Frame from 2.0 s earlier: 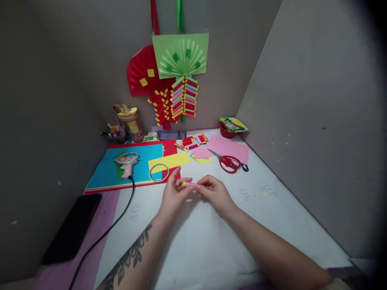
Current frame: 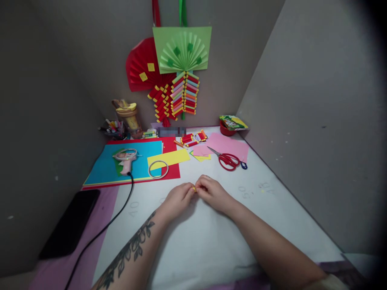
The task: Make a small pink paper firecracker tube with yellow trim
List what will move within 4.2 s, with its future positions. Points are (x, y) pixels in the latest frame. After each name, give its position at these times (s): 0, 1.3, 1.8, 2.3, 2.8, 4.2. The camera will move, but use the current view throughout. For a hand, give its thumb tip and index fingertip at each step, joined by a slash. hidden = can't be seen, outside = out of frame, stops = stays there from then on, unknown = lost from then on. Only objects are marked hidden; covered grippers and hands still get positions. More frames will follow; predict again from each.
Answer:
pink paper tube with yellow trim: (195, 189) (190, 185) (179, 175) (188, 183) stops
lavender paper tube with yellow trim: hidden (206, 176) (196, 138) (193, 137) hidden hidden
left hand: (195, 188)/(196, 197) (189, 184)/(193, 189) (180, 176)/(184, 171) (183, 178)/(183, 168) (189, 182)/(189, 180) (188, 185)/(188, 180)
right hand: (199, 189)/(197, 192) (212, 173)/(211, 172) (200, 148)/(204, 143) (184, 186)/(184, 185) (193, 183)/(188, 181) (194, 182)/(192, 179)

